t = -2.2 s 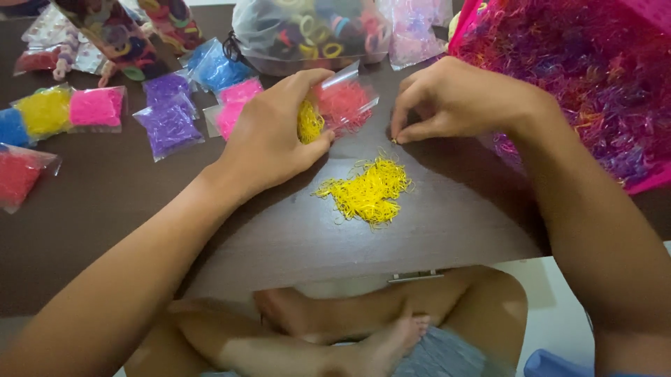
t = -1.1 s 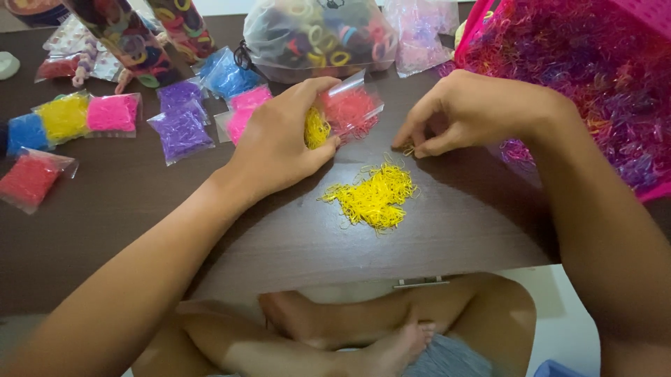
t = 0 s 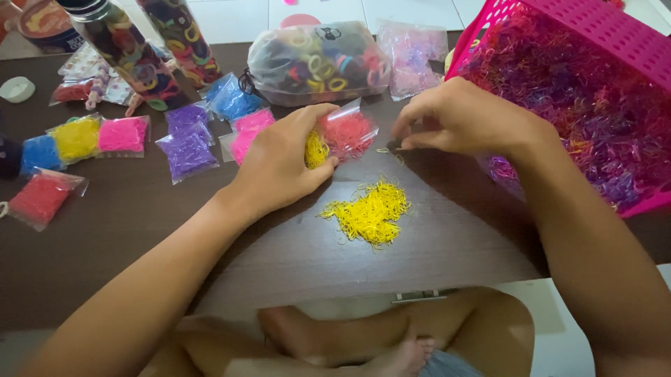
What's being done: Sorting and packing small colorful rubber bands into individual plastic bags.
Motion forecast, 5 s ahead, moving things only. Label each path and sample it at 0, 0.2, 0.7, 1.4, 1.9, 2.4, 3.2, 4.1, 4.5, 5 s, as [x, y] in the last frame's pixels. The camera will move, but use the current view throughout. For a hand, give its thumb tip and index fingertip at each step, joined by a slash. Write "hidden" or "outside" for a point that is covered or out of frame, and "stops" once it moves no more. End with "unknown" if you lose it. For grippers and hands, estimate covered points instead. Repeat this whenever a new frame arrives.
small clear plastic bag of yellow rubber bands: [333, 139] [333, 140] [331, 140] [333, 142] [335, 137] [333, 139] [346, 158] [345, 170] [319, 133] [314, 128]
small pinch of yellow rubber bands: [398, 156] [398, 156] [398, 166] [402, 167] [402, 167] [396, 172] [367, 131] hidden hidden hidden
left hand: [335, 162]/[331, 106] [335, 162]/[333, 107] [333, 163]/[330, 107] [334, 164]/[332, 109] [331, 161]/[333, 106] [333, 163]/[330, 106] [349, 193]/[354, 122] [350, 201]/[360, 138] [336, 162]/[331, 96] [332, 157]/[320, 91]
right hand: [409, 150]/[408, 143] [405, 153]/[406, 149] [405, 169]/[408, 160] [393, 156]/[396, 150] [428, 159]/[413, 150] [412, 169]/[406, 164] [381, 132]/[376, 122] [368, 189]/[349, 169] [431, 119]/[398, 119] [411, 190]/[384, 181]

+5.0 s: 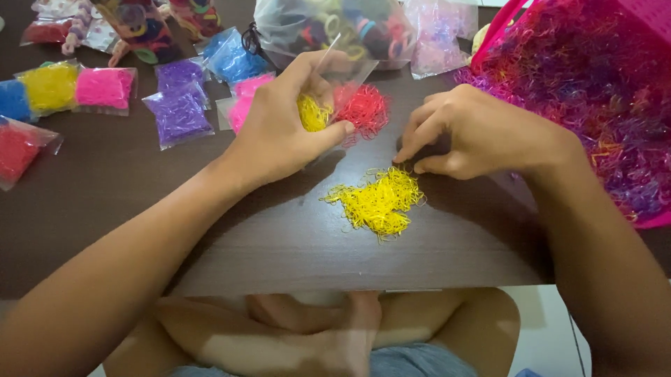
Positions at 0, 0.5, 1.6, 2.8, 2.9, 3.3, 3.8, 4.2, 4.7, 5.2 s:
small clear plastic bag of yellow rubber bands: [328, 94] [332, 102] [356, 138] [332, 105] [331, 101] [333, 103] [333, 103] [333, 106] stops
small pinch of yellow rubber bands: [405, 169] [401, 153] [385, 151] hidden hidden hidden hidden hidden hidden hidden
left hand: [345, 129]/[340, 51] [347, 138]/[343, 59] [355, 175]/[378, 94] [347, 135]/[349, 55] [348, 135]/[349, 56] [352, 137]/[352, 59] [352, 138]/[353, 60] [352, 141]/[351, 64] [352, 144]/[352, 70] [352, 143]/[352, 74]
right hand: [425, 174]/[397, 162] [417, 155]/[409, 152] [409, 134]/[386, 129] [425, 180]/[399, 158] [427, 178]/[407, 158] [404, 149]/[381, 152] [404, 145]/[375, 157] [404, 150]/[372, 172] [421, 174]/[400, 171] [414, 165]/[411, 163]

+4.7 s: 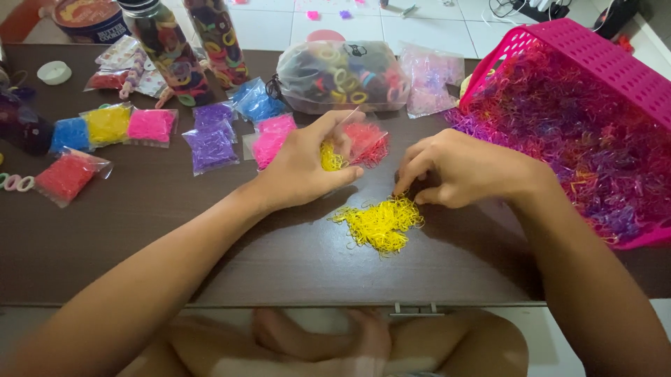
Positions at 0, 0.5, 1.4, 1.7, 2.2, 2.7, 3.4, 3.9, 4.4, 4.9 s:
small clear plastic bag of yellow rubber bands: [346, 145] [345, 145] [355, 156] [362, 166] [364, 168] [363, 167] [357, 178] stops
small pinch of yellow rubber bands: [405, 198] [408, 193] [405, 133] [392, 149] [386, 147] hidden hidden hidden hidden hidden
left hand: [359, 175]/[359, 115] [359, 175]/[359, 118] [352, 185]/[359, 125] [358, 196]/[371, 135] [359, 195]/[375, 130] [361, 194]/[374, 129] [360, 198]/[379, 138] stops
right hand: [420, 202]/[401, 200] [413, 195]/[410, 193] [411, 132]/[407, 126] [396, 145]/[396, 144] [393, 153]/[395, 144] [400, 157]/[392, 152] [376, 195]/[361, 188] [375, 183]/[361, 185] [376, 183]/[360, 171] [370, 190]/[360, 172]

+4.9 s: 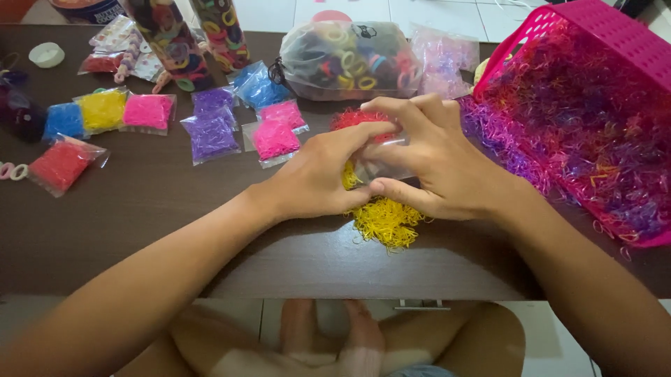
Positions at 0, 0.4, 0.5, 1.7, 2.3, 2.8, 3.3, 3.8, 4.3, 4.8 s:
small clear plastic bag of yellow rubber bands: [366, 168] [365, 169] [366, 169] [328, 110] [337, 118] [347, 127] [361, 148] [364, 162] [363, 166] [366, 167]
small pinch of yellow rubber bands: hidden hidden hidden [414, 201] [409, 185] [406, 177] [395, 126] hidden hidden hidden
left hand: [367, 190]/[387, 128] [366, 194]/[386, 138] [366, 195]/[386, 139] [351, 135]/[345, 65] [356, 147]/[355, 78] [364, 158]/[369, 90] [363, 181]/[378, 114] [365, 187]/[384, 120] [365, 187]/[381, 138] [367, 188]/[388, 134]
right hand: [378, 181]/[368, 161] [378, 197]/[367, 179] [378, 195]/[366, 179] [429, 207]/[419, 196] [424, 194]/[412, 180] [422, 180]/[411, 168] [404, 121]/[403, 120] [391, 183]/[377, 168] [376, 182]/[359, 174] [384, 173]/[369, 161]

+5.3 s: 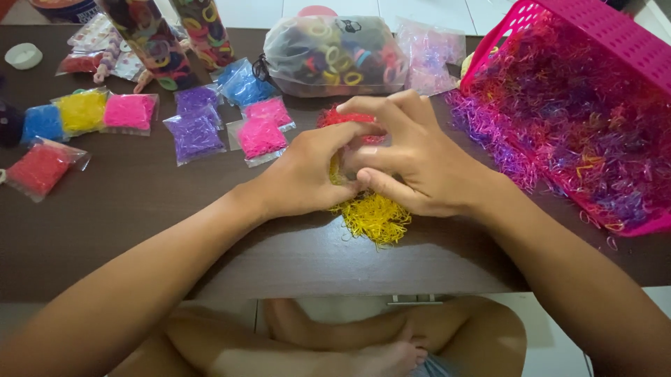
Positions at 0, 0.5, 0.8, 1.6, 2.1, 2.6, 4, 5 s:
small clear plastic bag of yellow rubber bands: [352, 164] [347, 146] [310, 106] [319, 120] [322, 123] [353, 149] [357, 163] [324, 117]
small pinch of yellow rubber bands: hidden hidden hidden [394, 185] [419, 188] [400, 114] hidden hidden
left hand: [354, 186]/[373, 137] [354, 172]/[366, 106] [337, 137]/[332, 68] [342, 148]/[342, 83] [346, 152]/[349, 87] [359, 183]/[372, 112] [358, 188]/[379, 128] [340, 139]/[340, 68]
right hand: [364, 174]/[360, 174] [390, 147]/[370, 122] [439, 170]/[405, 165] [399, 179]/[388, 175] [437, 180]/[422, 180] [405, 113]/[405, 105] [374, 185]/[352, 168] [373, 159]/[365, 155]

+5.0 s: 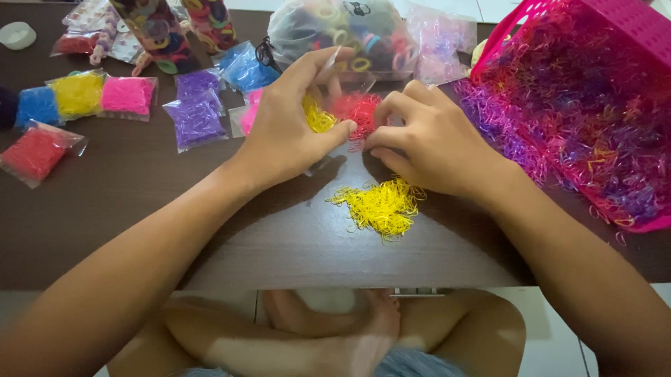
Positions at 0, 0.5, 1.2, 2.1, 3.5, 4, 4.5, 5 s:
small clear plastic bag of yellow rubber bands: [331, 102] [330, 100] [335, 105] [337, 106] [338, 112] [337, 112] [339, 114] [342, 118]
left hand: [347, 126]/[350, 48] [348, 130]/[350, 53] [351, 135]/[354, 63] [353, 136]/[358, 63] [354, 142]/[361, 70] [355, 144]/[361, 71] [353, 145]/[362, 74] [357, 151]/[360, 81]
right hand: [381, 147]/[372, 143] [385, 163]/[382, 161] [403, 168]/[397, 167] [425, 182]/[406, 172] [423, 170]/[410, 167] [421, 167]/[409, 163] [421, 162]/[409, 160] [414, 171]/[416, 171]

